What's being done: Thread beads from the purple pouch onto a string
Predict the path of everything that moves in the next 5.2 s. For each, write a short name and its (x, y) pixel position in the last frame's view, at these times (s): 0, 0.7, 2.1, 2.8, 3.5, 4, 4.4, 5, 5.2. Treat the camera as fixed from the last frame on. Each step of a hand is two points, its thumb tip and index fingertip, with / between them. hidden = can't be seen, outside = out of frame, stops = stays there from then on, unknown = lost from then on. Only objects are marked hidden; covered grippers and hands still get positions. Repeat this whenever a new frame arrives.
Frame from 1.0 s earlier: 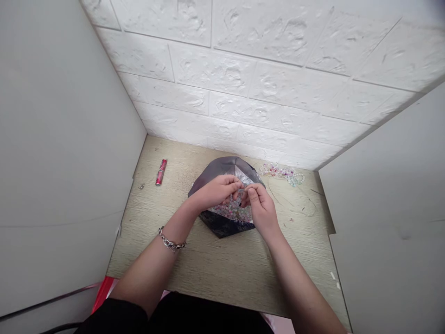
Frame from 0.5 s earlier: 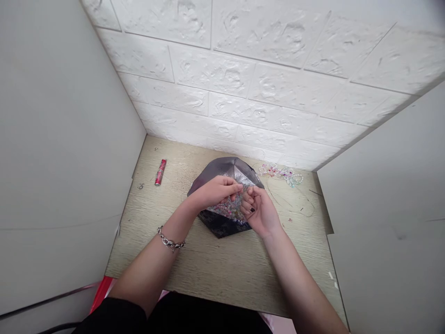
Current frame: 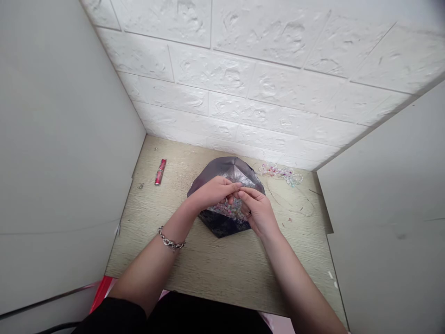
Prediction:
left hand: (244, 185)/(233, 201) (241, 189)/(241, 197) (244, 190)/(239, 190) stops
right hand: (240, 192)/(237, 190) (250, 186)/(253, 194) (248, 188)/(250, 194) (246, 189)/(248, 191) stops

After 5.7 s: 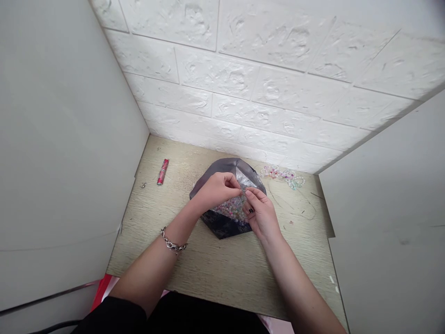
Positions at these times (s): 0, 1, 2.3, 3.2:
thin clear beading string: (244, 191) (243, 192) (244, 195) (258, 218)
left hand: (242, 192)/(238, 193) (244, 192)/(243, 192) (244, 198)/(245, 204) (249, 210)/(246, 207)
right hand: (247, 191)/(248, 191) (243, 194)/(244, 196) (250, 198)/(239, 195) (270, 216)/(272, 218)

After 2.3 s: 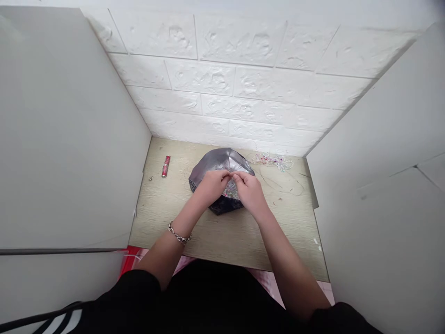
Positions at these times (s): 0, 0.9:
thin clear beading string: (232, 174) (243, 189)
right hand: (236, 176)/(228, 175) (252, 187)/(255, 189)

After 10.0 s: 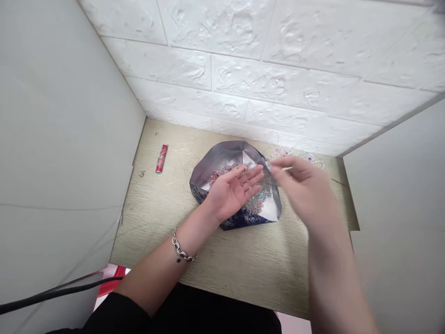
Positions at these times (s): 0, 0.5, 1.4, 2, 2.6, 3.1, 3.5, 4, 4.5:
thin clear beading string: (268, 168) (248, 183) (260, 179) stops
left hand: (246, 169)/(249, 171) (248, 175)/(249, 176) (261, 181)/(260, 185) (262, 182)/(261, 187) (262, 183)/(259, 189) (262, 183)/(258, 189) (261, 183)/(259, 189) (260, 183)/(261, 187) (259, 181)/(262, 185)
right hand: (271, 173)/(264, 168) (254, 187)/(245, 187) (262, 178)/(260, 177) (263, 180)/(262, 177) (263, 181)/(262, 180) (262, 182)/(261, 180) (262, 182)/(260, 180) (261, 182)/(259, 180) (263, 184)/(258, 184)

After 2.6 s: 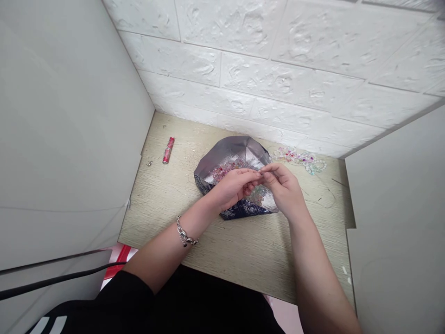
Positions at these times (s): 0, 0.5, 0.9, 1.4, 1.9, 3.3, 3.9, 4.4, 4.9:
left hand: (263, 175)/(259, 181) (263, 175)/(259, 181) (262, 175)/(260, 181) (261, 175)/(262, 179) (260, 174)/(263, 178) (260, 171)/(261, 176) (263, 172)/(262, 176) (262, 172)/(263, 166) (263, 174)/(261, 175)

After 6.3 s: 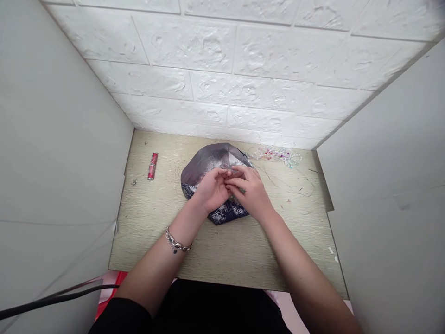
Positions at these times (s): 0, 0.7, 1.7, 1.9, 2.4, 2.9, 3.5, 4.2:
thin clear beading string: (229, 175) (236, 176) (238, 175) (238, 175) (238, 175) (238, 175) (236, 173) (240, 166)
left hand: (228, 172)/(228, 175) (235, 173)/(237, 177) (235, 175)/(235, 183) (235, 175)/(234, 183) (234, 175)/(233, 184) (234, 176)/(233, 184) (234, 177)/(236, 184) (233, 173)/(241, 171)
right hand: (231, 185)/(225, 184) (235, 185)/(231, 183) (244, 171)/(244, 170) (244, 172)/(242, 170) (243, 172)/(241, 171) (243, 173)/(241, 171) (241, 177)/(235, 174) (246, 175)/(239, 162)

